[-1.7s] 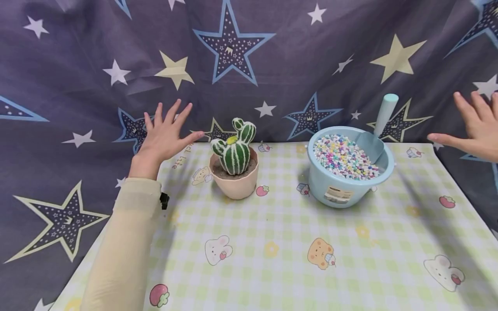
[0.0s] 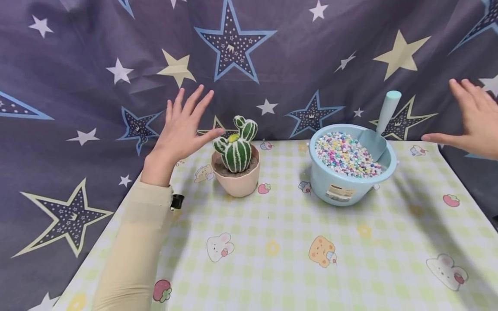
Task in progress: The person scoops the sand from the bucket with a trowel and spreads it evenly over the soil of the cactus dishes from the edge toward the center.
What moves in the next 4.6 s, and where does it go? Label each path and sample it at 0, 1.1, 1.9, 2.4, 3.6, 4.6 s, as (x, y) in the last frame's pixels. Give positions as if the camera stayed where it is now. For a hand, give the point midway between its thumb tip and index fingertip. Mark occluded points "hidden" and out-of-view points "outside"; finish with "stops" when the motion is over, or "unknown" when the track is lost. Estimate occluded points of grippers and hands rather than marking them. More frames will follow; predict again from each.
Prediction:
right hand: (427, 108) (414, 104) (407, 106) (405, 105) (396, 106) (384, 101)

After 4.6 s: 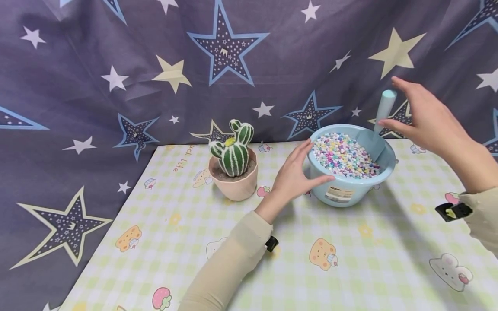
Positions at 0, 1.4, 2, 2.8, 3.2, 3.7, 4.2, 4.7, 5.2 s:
light blue plastic trowel: (377, 129) (395, 126) (403, 141) (389, 138) (383, 135) (385, 151) (382, 162) (377, 154) (371, 148)
right hand: (380, 100) (411, 93) (441, 118) (407, 114) (396, 111) (409, 133) (408, 154) (397, 141) (389, 132)

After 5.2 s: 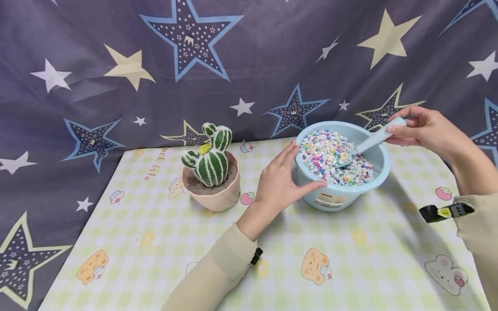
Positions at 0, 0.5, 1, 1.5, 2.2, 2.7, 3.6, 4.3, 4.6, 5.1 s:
light blue plastic trowel: (363, 147) (366, 159) (366, 164) (368, 164) (366, 164) (365, 164) (367, 164) (375, 164) (381, 164) (395, 156)
left hand: (303, 164) (304, 163) (303, 163) (301, 162) (293, 158) (277, 160) (255, 165) (243, 166) (222, 164) (175, 163)
right hand: (382, 129) (391, 148) (392, 158) (392, 158) (392, 159) (391, 158) (394, 156) (409, 155) (416, 153) (436, 144)

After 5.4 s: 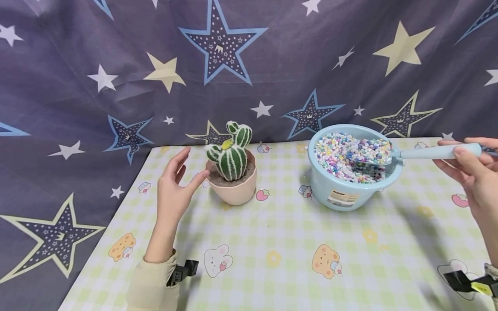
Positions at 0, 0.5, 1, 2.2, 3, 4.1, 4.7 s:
light blue plastic trowel: (408, 154) (407, 158) (410, 160) (400, 155) (382, 151) (346, 147) (324, 147)
left hand: (193, 159) (196, 168) (203, 171) (210, 173) (213, 174) (219, 174) (221, 174)
right hand: (450, 143) (449, 150) (452, 153) (441, 148) (420, 145) (381, 137) (358, 136)

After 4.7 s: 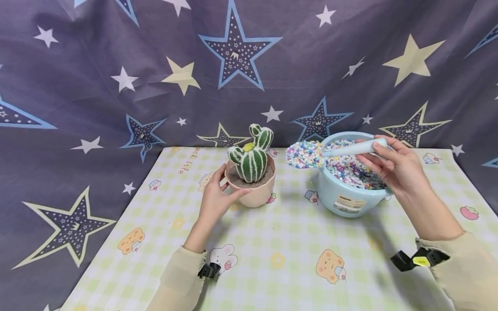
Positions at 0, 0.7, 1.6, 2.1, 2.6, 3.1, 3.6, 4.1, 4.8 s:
light blue plastic trowel: (332, 152) (320, 156) (315, 160) (312, 161) (310, 163) (308, 163) (305, 162) stops
right hand: (366, 142) (350, 142) (340, 146) (337, 146) (335, 147) (331, 146) (326, 143) stops

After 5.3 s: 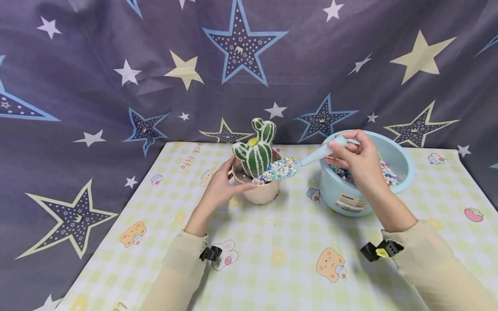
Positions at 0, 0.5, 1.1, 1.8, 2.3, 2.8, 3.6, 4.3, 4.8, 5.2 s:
light blue plastic trowel: (304, 162) (304, 161) (300, 161) (298, 160) (297, 160) (294, 160) (290, 159) (289, 159) (285, 159) (284, 158)
right hand: (326, 141) (325, 140) (321, 139) (318, 138) (314, 136) (307, 136) (300, 136) (297, 135) (293, 135) (291, 135)

